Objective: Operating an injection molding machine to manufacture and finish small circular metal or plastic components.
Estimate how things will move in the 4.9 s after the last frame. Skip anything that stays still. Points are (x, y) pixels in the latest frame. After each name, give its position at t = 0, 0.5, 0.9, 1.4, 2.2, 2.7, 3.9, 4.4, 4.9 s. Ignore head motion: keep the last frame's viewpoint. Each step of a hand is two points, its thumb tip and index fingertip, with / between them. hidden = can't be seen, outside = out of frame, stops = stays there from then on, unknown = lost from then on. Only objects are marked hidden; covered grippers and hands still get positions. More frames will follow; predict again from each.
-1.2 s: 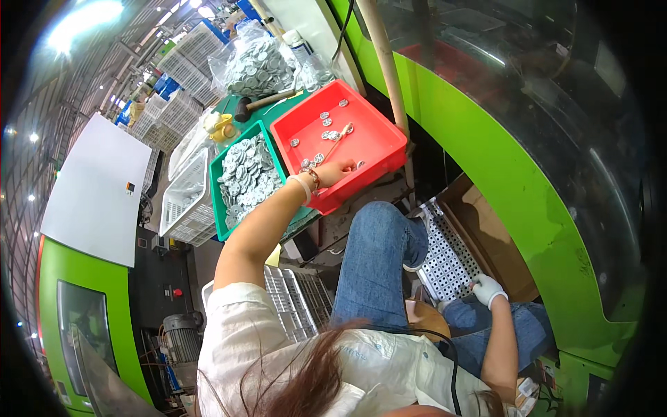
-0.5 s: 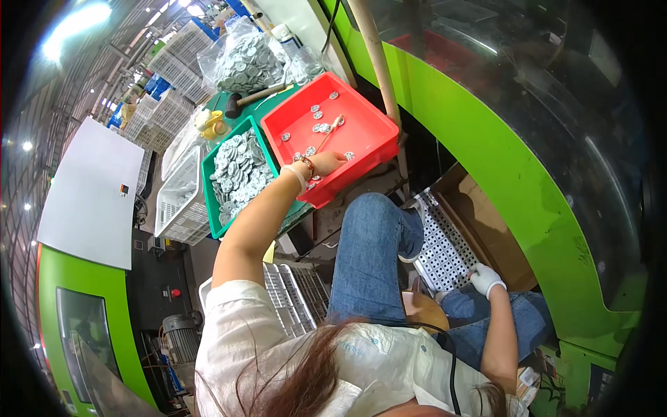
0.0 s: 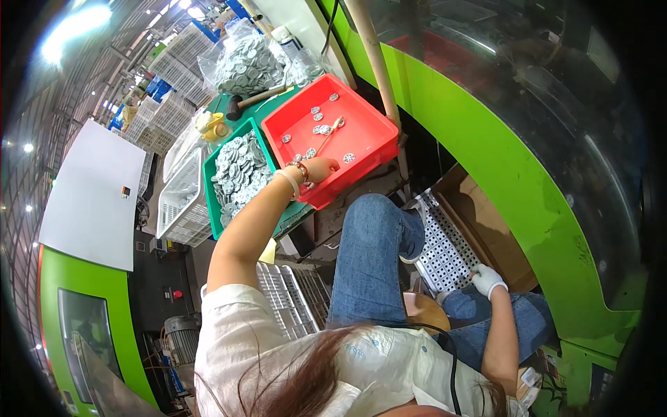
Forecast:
handful of small grey discs: hidden hidden hidden hidden (309, 156) (296, 142) (303, 150) (300, 151) (400, 207)
left hand: (335, 172)/(337, 173) (327, 176)/(329, 174) (325, 177)/(325, 174) (328, 179)/(329, 177) (317, 141)/(323, 144) (288, 127)/(303, 128) (301, 134)/(303, 135) (305, 137)/(311, 140) (404, 193)/(413, 192)

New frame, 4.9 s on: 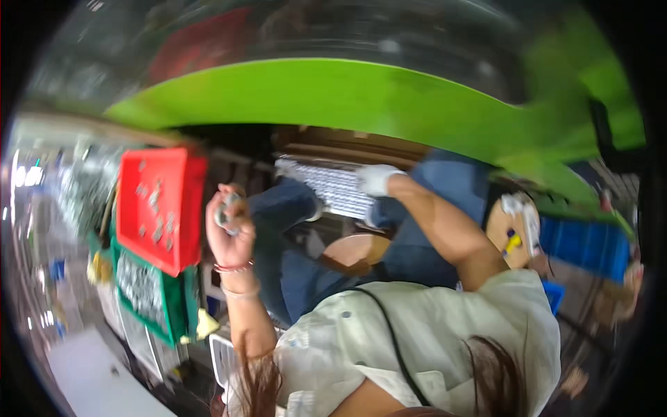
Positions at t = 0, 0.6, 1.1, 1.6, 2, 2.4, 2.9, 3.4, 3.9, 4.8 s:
left hand: (220, 199)/(225, 192) (349, 172)/(364, 165) (357, 175)/(370, 179) (350, 174)/(361, 176) (348, 176)/(357, 178) (350, 178)/(355, 179) (354, 190)/(354, 180) (360, 191)/(359, 180) (363, 197)/(360, 180) (369, 169)/(386, 169)
right hand: (358, 185)/(357, 177) (352, 185)/(346, 175) (355, 182)/(357, 182) (347, 177)/(347, 179) (346, 180)/(346, 182) (345, 181)/(347, 183) (346, 183)/(348, 184) (348, 180)/(348, 181) (348, 178)/(349, 181) (364, 172)/(368, 161)

